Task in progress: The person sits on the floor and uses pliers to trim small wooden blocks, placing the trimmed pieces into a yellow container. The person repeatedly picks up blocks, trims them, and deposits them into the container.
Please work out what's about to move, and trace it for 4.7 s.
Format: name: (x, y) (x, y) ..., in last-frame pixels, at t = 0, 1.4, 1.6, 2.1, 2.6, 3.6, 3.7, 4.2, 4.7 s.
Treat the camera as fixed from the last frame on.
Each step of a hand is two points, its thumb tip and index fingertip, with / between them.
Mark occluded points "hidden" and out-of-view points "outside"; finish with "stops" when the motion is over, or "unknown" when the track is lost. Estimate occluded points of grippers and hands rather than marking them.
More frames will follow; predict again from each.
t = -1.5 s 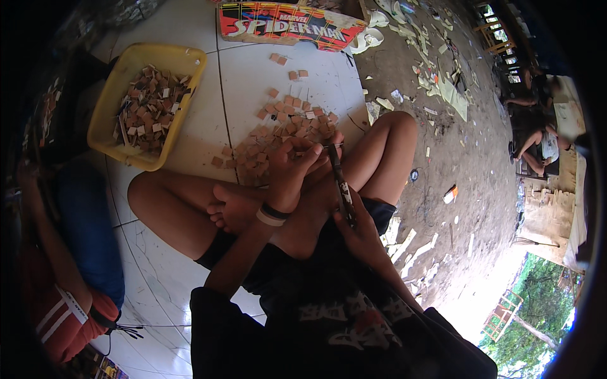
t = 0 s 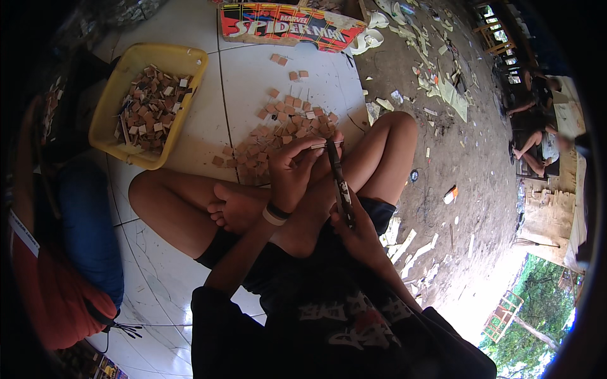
small wooden square block with wire: (318, 145) (304, 141) (306, 143) (307, 144) (308, 146) (305, 144) (305, 145) (317, 147) (318, 150)
left hand: (320, 150)/(320, 138) (304, 140)/(305, 132) (308, 141)/(309, 135) (307, 142)/(307, 135) (309, 142)/(310, 137) (314, 145)/(312, 131) (319, 146)/(318, 130) (314, 145)/(319, 138) (314, 148)/(318, 148)
right hand: (332, 216)/(341, 182) (350, 210)/(353, 171) (346, 214)/(349, 175) (340, 213)/(344, 176) (343, 212)/(349, 174) (339, 212)/(345, 175) (337, 216)/(341, 181) (345, 227)/(330, 202) (343, 218)/(341, 194)

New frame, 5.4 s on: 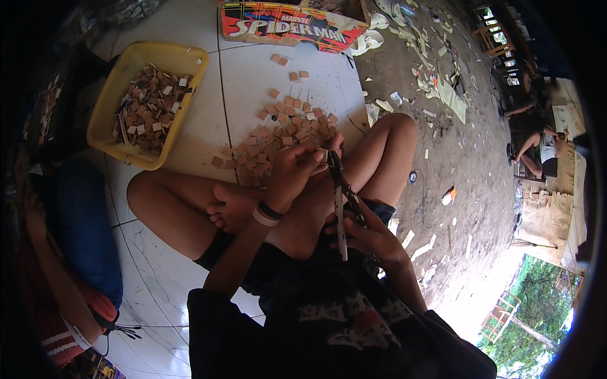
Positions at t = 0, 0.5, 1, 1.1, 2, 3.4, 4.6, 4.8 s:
small wooden square block with wire: hidden hidden hidden hidden (297, 142) (315, 151) stops
left hand: (320, 153)/(323, 152) (320, 154)/(323, 152) (325, 159)/(328, 155) (326, 159)/(328, 155) (300, 143)/(299, 137) (314, 153)/(315, 146) (313, 148)/(314, 142) (317, 151)/(317, 144)
right hand: (346, 219)/(338, 197) (345, 218)/(338, 198) (337, 222)/(334, 216) (339, 220)/(338, 214) (342, 217)/(342, 203) (344, 211)/(349, 178) stops

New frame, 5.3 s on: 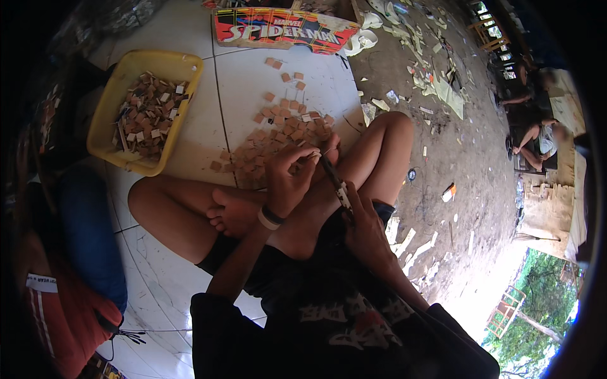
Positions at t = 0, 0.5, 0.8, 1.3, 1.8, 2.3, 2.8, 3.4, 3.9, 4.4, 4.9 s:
long metal pliers with worn handles: (339, 189) (349, 186) (345, 186) (345, 188) (345, 188) (340, 200) (339, 197) (342, 194) (342, 194) (343, 197) (353, 195)
small wooden square block with wire: (314, 154) (306, 149) (309, 152) (309, 153) (310, 152) (312, 153) (307, 146) (320, 158) (322, 160) (327, 161) hidden
left hand: (315, 157)/(314, 148) (306, 151)/(307, 144) (309, 154)/(310, 146) (309, 154)/(310, 148) (311, 152)/(313, 144) (320, 158)/(326, 155) (302, 145)/(309, 146) (320, 159)/(323, 153) (320, 160)/(323, 152) (324, 162)/(327, 157) (263, 140)/(266, 127)
right hand: (348, 215)/(350, 179) (350, 215)/(353, 180) (347, 218)/(350, 182) (347, 217)/(350, 181) (345, 216)/(349, 182) (347, 229)/(331, 219) (340, 224)/(333, 205) (344, 220)/(336, 206) (341, 222)/(335, 203) (337, 223)/(334, 210) (345, 217)/(345, 203)

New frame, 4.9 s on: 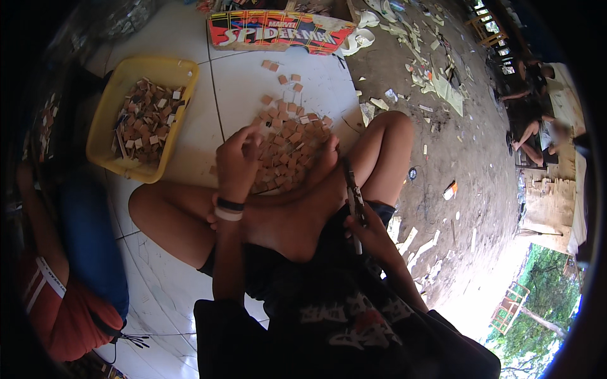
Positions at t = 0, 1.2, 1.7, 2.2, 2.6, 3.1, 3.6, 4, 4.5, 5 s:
long metal pliers with worn handles: (353, 196) (336, 191) (336, 191) (336, 191) (336, 190) (329, 190) (348, 183) (342, 188) (343, 189) (340, 200)
small wooden square block with wire: hidden (307, 150) (310, 152) (310, 152) (310, 152) (310, 154) (296, 144) (302, 148) (306, 151) (310, 152)
left hand: (261, 143)/(264, 130) (310, 155)/(304, 148) (312, 156)/(308, 149) (312, 157)/(307, 149) (311, 156)/(308, 148) (305, 158)/(304, 151) (298, 147)/(297, 142) (302, 153)/(305, 149) (307, 156)/(308, 150) (319, 161)/(323, 152)
right hand: (345, 219)/(346, 204) (329, 222)/(335, 189) (329, 222)/(336, 189) (329, 221)/(337, 187) (329, 221)/(336, 187) (340, 215)/(339, 175) (349, 213)/(355, 173) (344, 219)/(345, 179) (344, 217)/(345, 180) (353, 232)/(333, 210)

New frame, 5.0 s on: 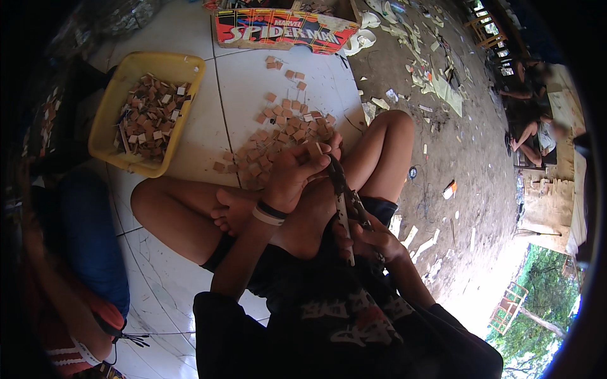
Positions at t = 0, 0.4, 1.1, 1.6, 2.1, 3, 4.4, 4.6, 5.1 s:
small wooden square block with wire: (315, 149) (315, 148) (325, 161) (325, 162) (329, 162) hidden hidden hidden hidden
left hand: (323, 158)/(327, 149) (310, 148)/(315, 147) (325, 160)/(327, 158) (325, 161)/(327, 158) (329, 164)/(331, 156) (282, 146)/(280, 133) (320, 158)/(323, 150) stops
right hand: (358, 227)/(338, 206) (350, 220)/(339, 198) (349, 221)/(344, 198) (350, 220)/(341, 203) (339, 227)/(332, 211) (349, 212)/(351, 194) (340, 219)/(345, 191) stops

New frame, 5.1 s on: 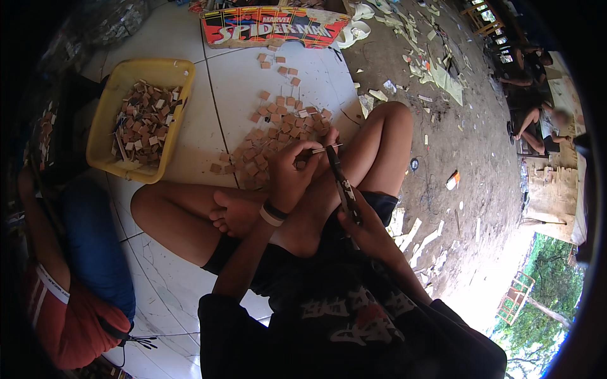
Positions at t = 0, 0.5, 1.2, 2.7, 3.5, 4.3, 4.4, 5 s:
long metal pliers with worn handles: (343, 185) (336, 181) (354, 175) (349, 183) (344, 191) stops
small wooden square block with wire: (318, 151) (314, 151) (302, 146) (309, 149) (311, 150) (310, 145) (310, 145) (304, 140)
left hand: (317, 153)/(318, 146) (309, 154)/(312, 146) (302, 145)/(302, 133) (318, 154)/(317, 139) (324, 158)/(322, 141) (317, 153)/(315, 140) (317, 153)/(313, 139) (299, 141)/(304, 135)
right hand: (339, 214)/(344, 183) (354, 213)/(347, 169) (359, 205)/(362, 165) (352, 214)/(351, 175) (363, 223)/(338, 191) (356, 222)/(335, 195) (358, 221)/(336, 194) (348, 218)/(338, 205)

